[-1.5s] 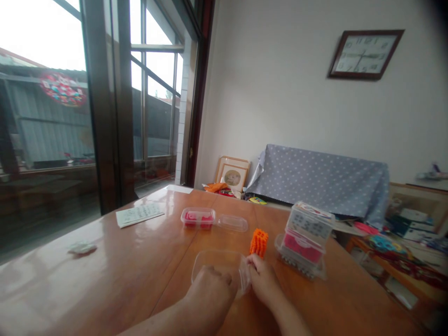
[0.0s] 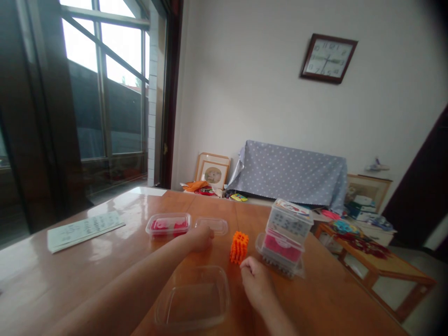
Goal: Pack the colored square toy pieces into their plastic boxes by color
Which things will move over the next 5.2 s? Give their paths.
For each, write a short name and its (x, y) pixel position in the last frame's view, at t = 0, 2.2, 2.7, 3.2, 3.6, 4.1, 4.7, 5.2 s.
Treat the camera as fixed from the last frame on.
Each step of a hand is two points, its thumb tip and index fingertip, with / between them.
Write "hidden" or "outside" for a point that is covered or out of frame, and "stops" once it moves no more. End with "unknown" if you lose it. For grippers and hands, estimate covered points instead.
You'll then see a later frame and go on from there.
clear plastic box: (194, 298) (194, 298) (194, 298) (194, 298) (194, 298) (194, 298) (158, 303) (167, 325)
stack of orange square pieces: (239, 248) (239, 248) (239, 248) (239, 253) (230, 266) (228, 271) (227, 266) (227, 266)
left hand: (212, 243)/(212, 246) outside/(214, 334) (232, 242)/(235, 242) (229, 244)/(241, 246) (218, 255)/(230, 254) (234, 303)/(235, 281) (151, 320)/(168, 313) outside
right hand: (245, 269)/(241, 273) (264, 246)/(252, 248) (263, 245)/(250, 246) (257, 245)/(243, 247) (247, 250)/(234, 259) (249, 253)/(240, 261) (255, 252)/(247, 256) (257, 251)/(248, 255)

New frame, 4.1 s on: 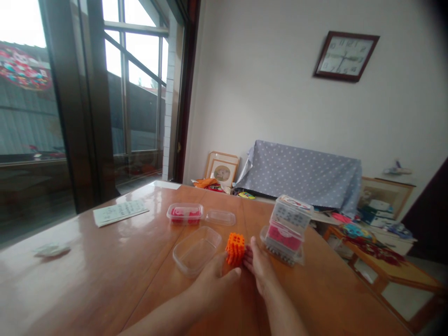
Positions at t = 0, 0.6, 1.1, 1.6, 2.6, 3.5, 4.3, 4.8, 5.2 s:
clear plastic box: (197, 251) (191, 255) (197, 272) (203, 272) (200, 275) stops
orange square piece: hidden hidden hidden hidden (236, 238) (193, 268) (188, 275) stops
left hand: (240, 268)/(241, 255) (178, 274)/(189, 272) (165, 297)/(184, 295) (171, 290)/(189, 289) (198, 230)/(199, 241) (189, 222)/(199, 239) (197, 235)/(197, 241) (198, 238)/(198, 242) (198, 245)/(199, 244)
right hand: (253, 238)/(245, 245) (259, 237)/(251, 242) (260, 237)/(253, 241) (260, 237)/(253, 241) (239, 245)/(241, 233) (191, 276)/(193, 266) (208, 252)/(209, 244) (245, 232)/(244, 236) (244, 235)/(243, 236)

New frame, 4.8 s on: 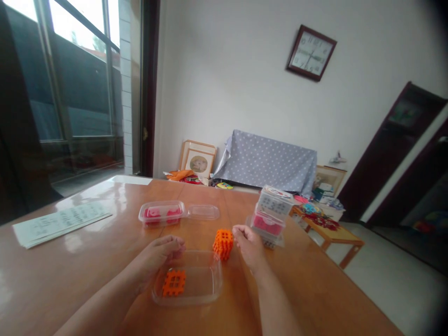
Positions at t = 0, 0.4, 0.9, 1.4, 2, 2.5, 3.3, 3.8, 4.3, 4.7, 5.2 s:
orange square piece: (225, 235) (225, 235) (225, 235) (224, 236) (225, 234) (185, 270) (173, 287) stops
left hand: (183, 243)/(182, 246) (184, 250)/(184, 248) (185, 247)/(184, 249) (187, 244)/(184, 251) (187, 243)/(184, 250) (181, 233)/(184, 247) (181, 233)/(184, 247) (182, 252)/(182, 249) (181, 254)/(182, 249) stops
right hand: (235, 228)/(233, 231) (233, 231)/(231, 231) (230, 241)/(232, 225) (228, 243)/(229, 228) (230, 240)/(231, 227) (189, 282)/(188, 262) (185, 288)/(175, 274) (187, 274)/(169, 274) (185, 278)/(184, 292) (178, 285)/(184, 299) (180, 278)/(179, 289)

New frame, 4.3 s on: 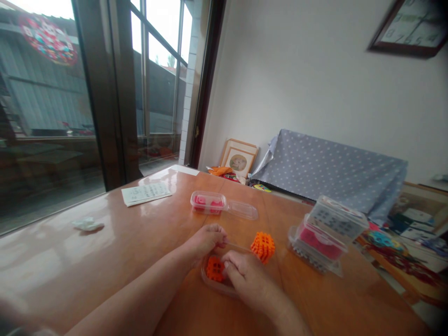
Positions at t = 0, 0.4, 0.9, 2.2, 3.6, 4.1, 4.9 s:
orange square piece: (264, 242) (264, 242) (264, 242) (265, 240) (238, 268) stops
right hand: (228, 265)/(227, 277) (223, 269)/(227, 284) (225, 263)/(222, 272) (268, 248)/(269, 234) (242, 278)/(244, 262) (278, 239)/(276, 230) (270, 248)/(271, 235)

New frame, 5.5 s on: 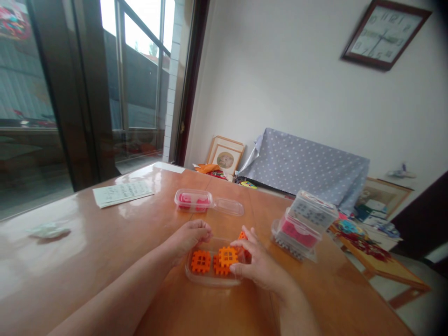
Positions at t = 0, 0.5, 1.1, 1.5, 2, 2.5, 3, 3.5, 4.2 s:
orange square piece: (228, 257) (224, 261) stops
orange square piece: hidden hidden (248, 238) (248, 238) (249, 236) (210, 259) (201, 261) stops
right hand: (231, 270)/(232, 248) (229, 273)/(229, 252) (259, 238)/(257, 227) (252, 246)/(249, 228) (253, 243)/(254, 226) (211, 270)/(206, 253) (204, 272)/(200, 260) (203, 273)/(197, 251) (220, 256)/(213, 261)

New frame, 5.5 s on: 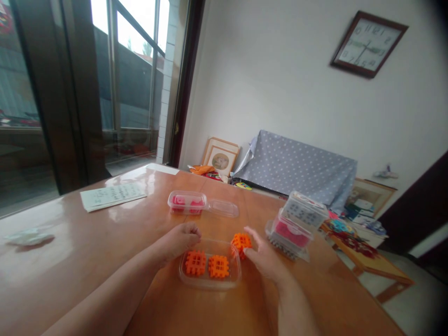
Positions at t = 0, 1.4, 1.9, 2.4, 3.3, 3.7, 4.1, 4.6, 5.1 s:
orange square piece: (242, 241) (219, 266) (220, 266) (220, 266) hidden hidden hidden hidden hidden
orange square piece: hidden hidden (241, 243) (241, 242) (224, 261) (221, 265) stops
orange square piece: hidden hidden hidden hidden hidden hidden (240, 244) (240, 245) (215, 251)
right hand: (247, 249)/(244, 229) (228, 273)/(226, 262) (253, 243)/(249, 233) (245, 250)/(241, 234) (231, 271)/(226, 253) (230, 269)/(228, 253) (249, 250)/(245, 233) (245, 251)/(243, 236) (215, 261)/(213, 246)

